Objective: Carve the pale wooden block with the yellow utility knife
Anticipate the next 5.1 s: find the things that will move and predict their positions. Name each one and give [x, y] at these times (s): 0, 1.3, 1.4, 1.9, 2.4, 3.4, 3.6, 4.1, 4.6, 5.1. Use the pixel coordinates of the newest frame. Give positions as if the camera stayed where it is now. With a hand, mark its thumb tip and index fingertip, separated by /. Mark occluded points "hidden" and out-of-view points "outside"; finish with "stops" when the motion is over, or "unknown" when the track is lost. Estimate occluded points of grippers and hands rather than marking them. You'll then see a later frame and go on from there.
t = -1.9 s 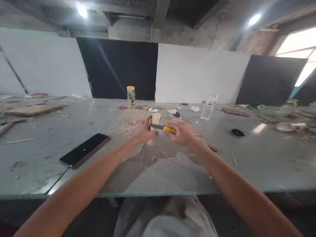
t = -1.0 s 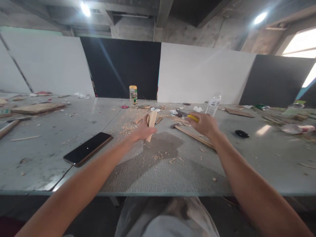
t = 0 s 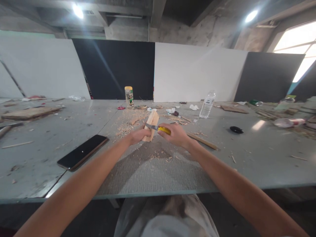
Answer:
yellow utility knife: [162, 130] [182, 117] [169, 120] [161, 130] [173, 119] [164, 125] [165, 125] [165, 124] [196, 116] [163, 125]
right hand: [158, 132]/[157, 128] [177, 118]/[177, 116] [168, 123]/[168, 120] [158, 133]/[159, 128] [171, 121]/[171, 119] [162, 128]/[163, 124] [162, 128]/[163, 123] [163, 127]/[164, 123] [187, 114]/[187, 114] [159, 127]/[160, 128]

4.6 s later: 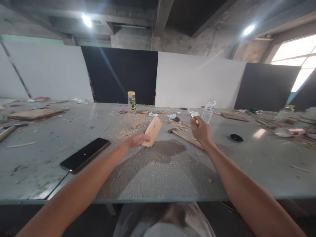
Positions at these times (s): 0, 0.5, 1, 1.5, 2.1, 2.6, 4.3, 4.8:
yellow utility knife: [196, 121] [163, 129] [165, 127] [165, 129] [168, 126] [168, 127] [178, 122] [163, 131]
right hand: [187, 119]/[187, 120] [160, 131]/[161, 132] [161, 129]/[162, 127] [162, 130]/[163, 128] [166, 128]/[168, 126] [165, 127]/[165, 127] [173, 123]/[175, 124] [160, 133]/[162, 132]

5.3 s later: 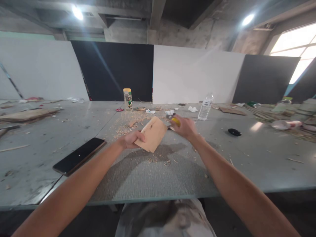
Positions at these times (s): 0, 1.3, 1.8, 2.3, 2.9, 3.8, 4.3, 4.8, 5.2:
pale wooden block: [153, 134] hidden [147, 126] [148, 126] [148, 127] [152, 130] [148, 127] stops
yellow utility knife: [174, 120] [167, 128] [172, 123] [171, 125] [168, 128] [188, 118] [170, 126] stops
right hand: [171, 123]/[172, 121] [163, 130]/[165, 130] [170, 125]/[171, 122] [166, 127]/[167, 126] [165, 130]/[166, 130] [183, 117]/[184, 118] [166, 127]/[167, 128] [167, 127]/[168, 124] [167, 126]/[169, 123]

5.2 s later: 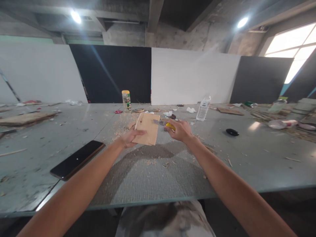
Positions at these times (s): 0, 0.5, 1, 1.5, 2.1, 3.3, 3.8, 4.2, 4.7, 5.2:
pale wooden block: [148, 128] [144, 127] [146, 129] [146, 129] [145, 132] [145, 142] [144, 142] stops
yellow utility knife: [168, 124] [170, 124] [168, 125] [170, 123] [170, 126] [165, 130] [166, 130] [181, 121] [165, 130] [166, 130]
right hand: [165, 127]/[167, 124] [167, 126]/[167, 124] [164, 128]/[165, 126] [170, 123]/[172, 120] [165, 128]/[166, 127] [161, 132]/[165, 132] [161, 133]/[165, 131] [175, 122]/[177, 122] [161, 133]/[165, 132] [161, 132]/[166, 131]

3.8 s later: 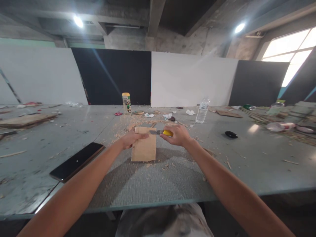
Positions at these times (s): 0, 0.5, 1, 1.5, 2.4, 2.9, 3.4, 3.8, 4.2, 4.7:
yellow utility knife: [165, 132] [181, 123] [165, 132] [166, 132] [165, 133] [162, 135] [176, 123] [166, 133] [162, 137] [163, 134]
right hand: [161, 135]/[165, 133] [174, 124]/[177, 124] [161, 135]/[164, 135] [161, 135]/[166, 133] [161, 134]/[164, 135] [159, 137]/[162, 136] [170, 127]/[173, 126] [163, 135]/[165, 134] [158, 140]/[161, 138] [161, 136]/[165, 133]

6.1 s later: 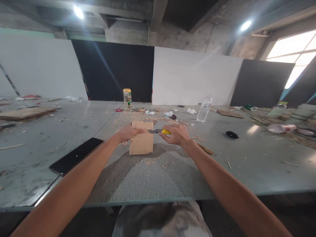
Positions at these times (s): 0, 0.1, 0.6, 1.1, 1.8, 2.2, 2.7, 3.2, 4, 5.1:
pale wooden block: [142, 138] [141, 137] [140, 138] [140, 137] [138, 138] [139, 138] [140, 137] [139, 137] [141, 137] [145, 124]
yellow utility knife: [164, 131] [163, 131] [179, 121] [160, 135] [163, 131] [163, 134] [159, 136] [178, 126] [160, 135] [162, 126]
left hand: [146, 131]/[146, 130] [146, 131]/[146, 129] [144, 131]/[144, 130] [146, 130]/[145, 128] [143, 132]/[143, 131] [144, 131]/[144, 129] [145, 131]/[145, 129] [142, 130]/[141, 129] [145, 130]/[144, 129] [148, 120]/[150, 120]
right hand: [160, 134]/[164, 131] [159, 134]/[164, 131] [176, 123]/[178, 124] [155, 137]/[160, 137] [161, 132]/[164, 131] [159, 136]/[163, 136] [155, 138]/[160, 137] [173, 126]/[175, 125] [156, 137]/[161, 135] [152, 127]/[157, 131]

